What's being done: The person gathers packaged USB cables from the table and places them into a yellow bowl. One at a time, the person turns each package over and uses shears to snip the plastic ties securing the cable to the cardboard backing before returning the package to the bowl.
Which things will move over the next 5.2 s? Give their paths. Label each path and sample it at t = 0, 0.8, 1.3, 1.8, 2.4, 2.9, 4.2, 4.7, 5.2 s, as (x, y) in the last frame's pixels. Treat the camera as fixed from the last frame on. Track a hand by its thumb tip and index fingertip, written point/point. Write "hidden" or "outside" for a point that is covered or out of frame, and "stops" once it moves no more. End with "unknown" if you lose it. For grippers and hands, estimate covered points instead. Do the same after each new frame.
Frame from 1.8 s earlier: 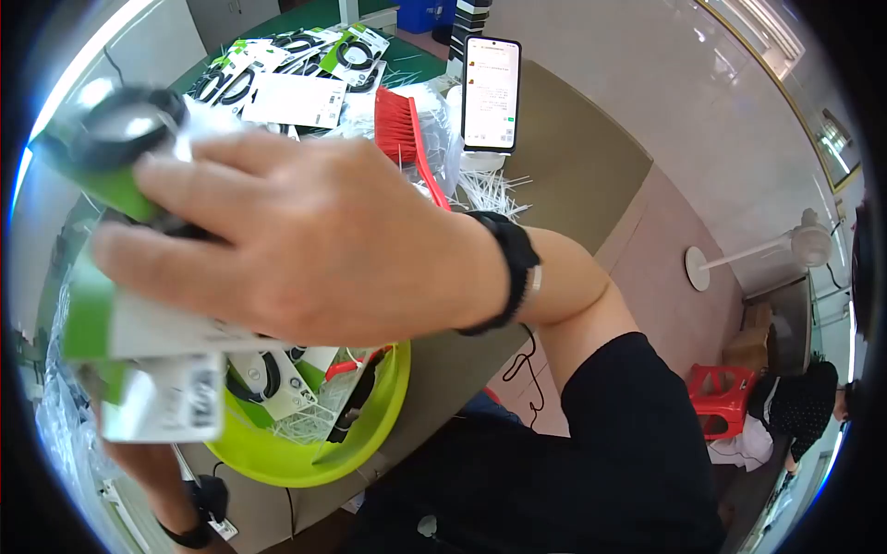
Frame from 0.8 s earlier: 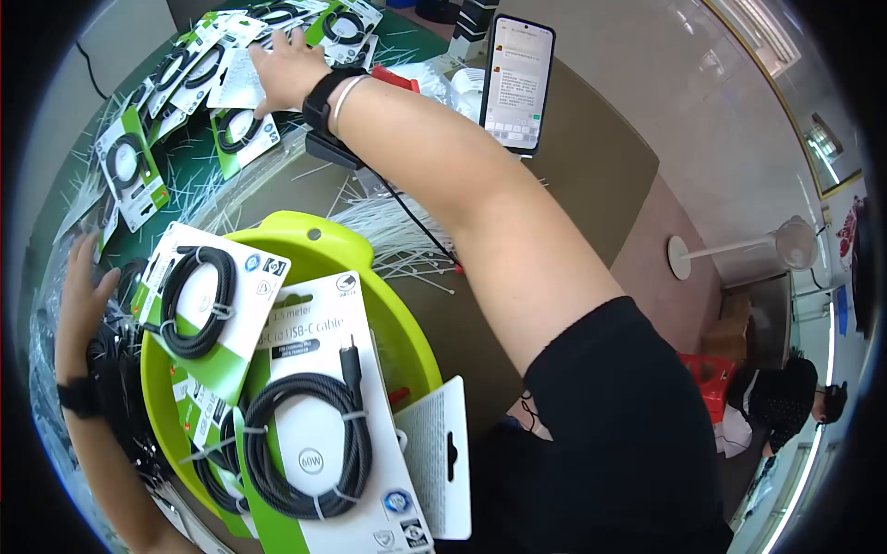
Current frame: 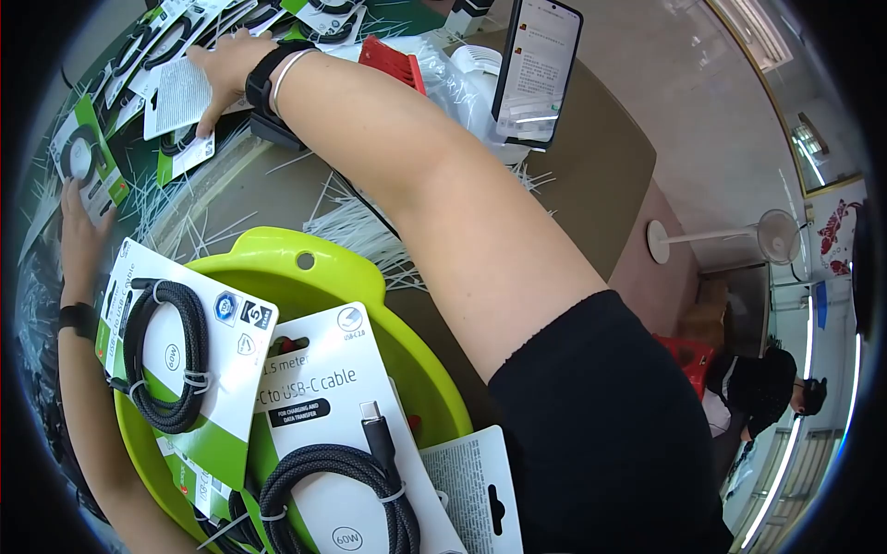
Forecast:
red-handled shears: hidden hidden hidden hidden hidden hidden hidden (353, 306) (424, 199)
green-white USB cable package: (86, 158) (79, 164) hidden (119, 513) hidden hidden outside outside outside
green-white USB cable package: hidden hidden outside outside outside outside (350, 476) (320, 519) (370, 541)
green-white USB cable package: (180, 94) (180, 162) (139, 97) (231, 432) stops
right hand: (205, 139)/(199, 59) (176, 175)/(187, 132) unknown

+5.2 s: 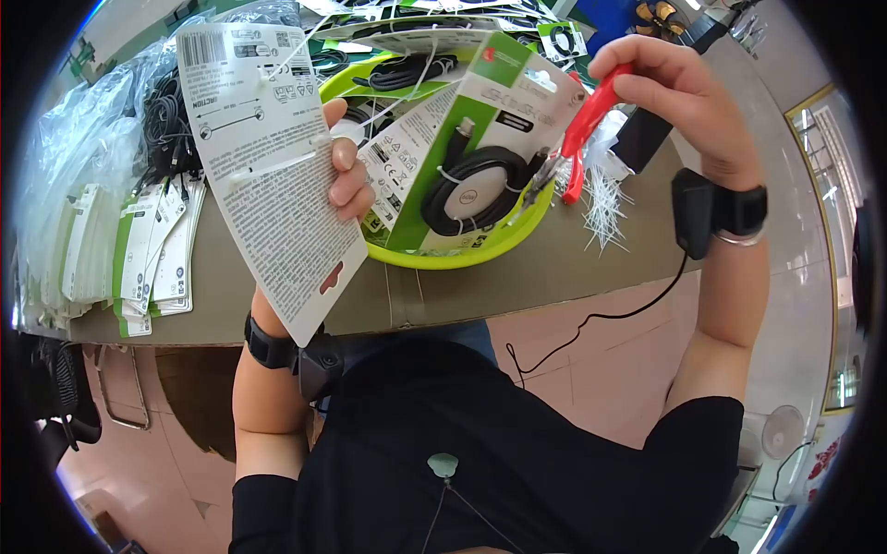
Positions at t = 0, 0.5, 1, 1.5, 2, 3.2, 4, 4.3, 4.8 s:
red-handled shears: (571, 141) (642, 80) (465, 91) (447, 98) (508, 170) (550, 145) (538, 126) (472, 191) (458, 192)
green-white USB cable package: (270, 173) (392, 176) (209, 192) (241, 188) (258, 175) (364, 219) (359, 228) (366, 227) (367, 231)
left hand: (266, 147)/(345, 103) (374, 139)/(443, 133) (185, 167)/(282, 120) (196, 155)/(309, 116) (205, 149)/(337, 102) (299, 175)/(457, 184) (330, 181)/(458, 187) (313, 180)/(449, 201) (326, 182)/(457, 211)
right hand: (613, 95)/(594, 87) (712, 62)/(697, 44) (524, 137)/(517, 72) (504, 133)/(461, 50) (570, 206)/(579, 87) (582, 191)/(608, 108) (559, 197)/(572, 117) (542, 221)/(536, 132) (529, 230)/(518, 143)

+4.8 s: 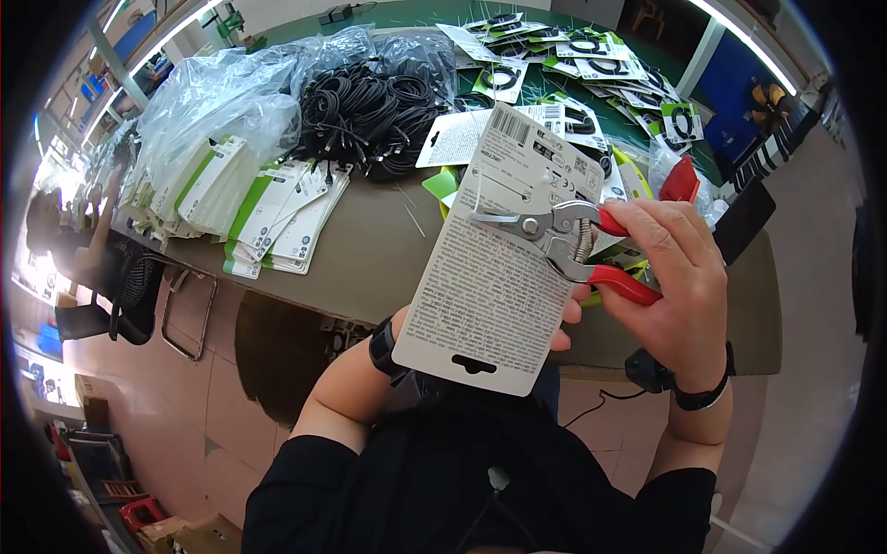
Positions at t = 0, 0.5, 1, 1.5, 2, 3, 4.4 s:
red-handled shears: (571, 237) (702, 202) (607, 226) (591, 214) (572, 221) (531, 180) (702, 173)
green-white USB cable package: (499, 249) (521, 212) (476, 174) (468, 174) (463, 171) (503, 252) (364, 278)
left hand: (481, 204)/(567, 254) (462, 219)/(480, 178) (444, 226)/(422, 173) (455, 229)/(421, 176) (465, 236)/(421, 174) (492, 286)/(483, 215) (564, 224)/(554, 176)
right hand: (616, 280)/(618, 209) (675, 261)/(705, 190) (629, 276)/(662, 206) (622, 268)/(649, 199) (604, 271)/(627, 198) (567, 227)/(574, 166) (692, 177)/(690, 157)

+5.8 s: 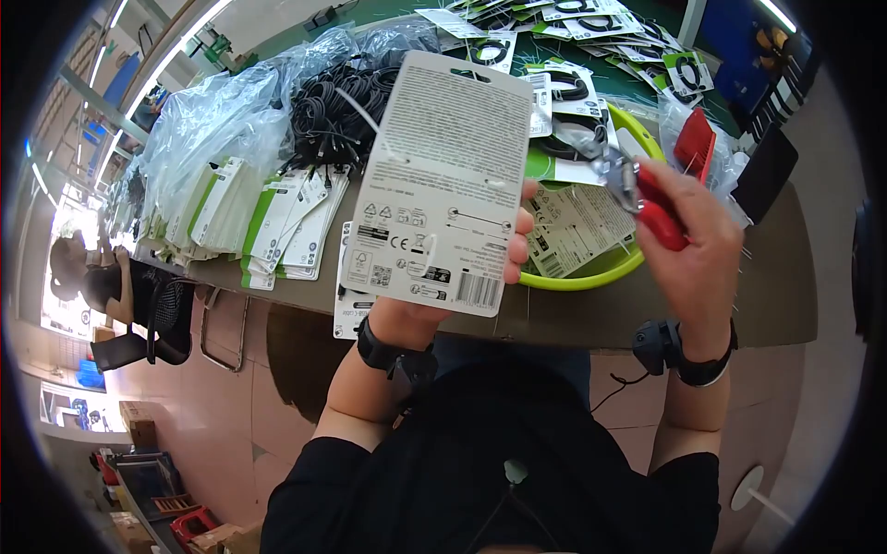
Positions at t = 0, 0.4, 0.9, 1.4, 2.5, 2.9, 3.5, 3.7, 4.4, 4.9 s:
red-handled shears: (624, 180) (567, 191) (578, 185) (546, 235) (575, 226) (616, 175) (602, 159) (633, 168) (647, 182) (672, 203)
green-white USB cable package: (443, 183) (481, 197) (467, 195) (428, 193) (407, 167) (406, 179) (295, 235) (365, 264) (364, 245) (364, 245)
green-white USB cable package: (539, 104) (539, 104) (539, 104) (539, 104) (539, 104) (539, 104) (539, 104) (539, 104) (474, 106) (477, 155)
left hand: (402, 175)/(522, 183) (440, 202)/(539, 215) (434, 190)/(537, 206) (429, 178)/(503, 155) (434, 191)/(422, 153) (415, 168)/(426, 144) (315, 215)/(315, 189) (342, 257)/(333, 232) (446, 111)/(438, 95) (426, 174)/(444, 152)
right hand: (633, 235)/(635, 164) (621, 226)/(605, 147) (603, 228)/(598, 157) (602, 250)/(580, 187) (637, 249)/(613, 191) (611, 222)/(610, 166) (571, 201)/(585, 158) (615, 191)/(631, 149) (609, 217)/(632, 168) (654, 226)/(678, 163)

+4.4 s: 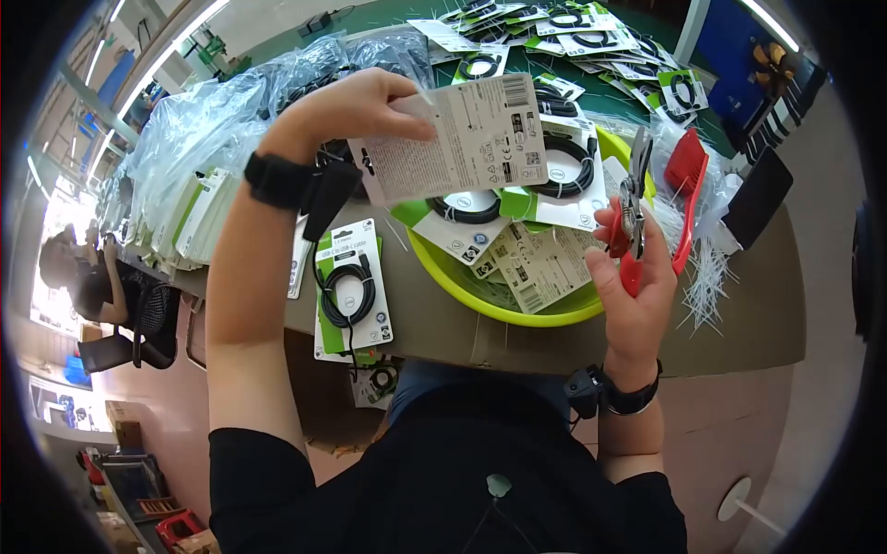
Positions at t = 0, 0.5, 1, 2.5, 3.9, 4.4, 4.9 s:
red-handled shears: (632, 219) (657, 244) (585, 235) (562, 245) (651, 177) (539, 255) (557, 251)
green-white USB cable package: (450, 138) (438, 209) hidden (483, 256) (506, 228) (403, 166) (421, 174)
left hand: (426, 136)/(420, 117) (396, 213)/(419, 185) unknown
right hand: (589, 255)/(618, 202) (636, 268)/(667, 202) (619, 265)/(622, 203) (610, 269)/(602, 209) (579, 245)/(591, 186) (581, 291)/(579, 230) (585, 282)/(580, 229)

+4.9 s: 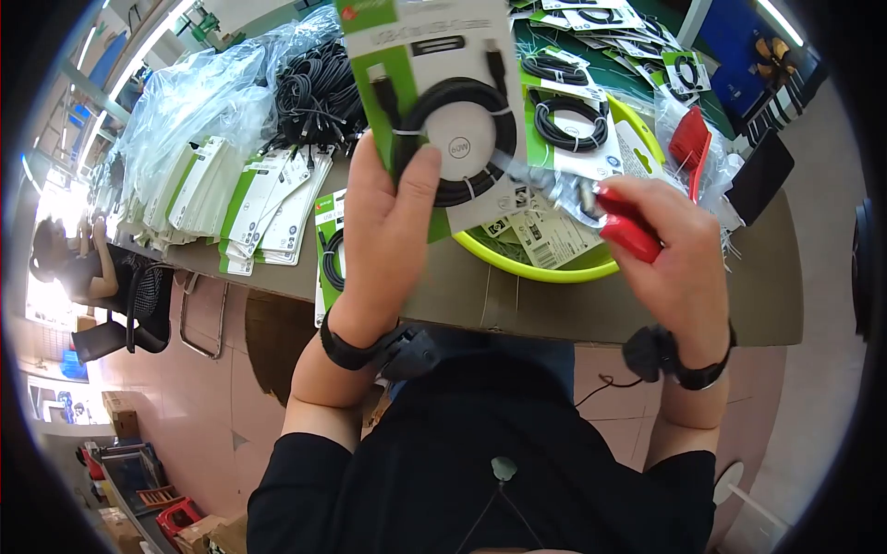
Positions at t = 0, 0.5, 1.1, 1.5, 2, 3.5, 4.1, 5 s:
red-handled shears: (582, 201) (479, 198) (663, 151) (657, 172) (638, 198) (564, 207) (594, 223) (642, 208)
green-white USB cable package: (443, 118) (438, 134) (411, 244) stops
green-white USB cable package: (571, 132) (571, 132) (571, 132) (543, 141) (439, 138) (492, 203) (439, 181) (438, 154)
left hand: (433, 153)/(428, 119) (413, 179)/(413, 148) (458, 147)/(440, 103) (518, 123)/(491, 107) (403, 131)/(495, 143) (431, 189)/(540, 227) (415, 166)/(508, 175) (398, 156)/(421, 127)
right hand: (609, 234)/(606, 178) (533, 225)/(534, 172) (636, 180)/(649, 149) (624, 211)/(631, 168) (621, 239)/(649, 180) (608, 235)/(606, 170) (621, 240)/(624, 182) (627, 243)/(641, 182)

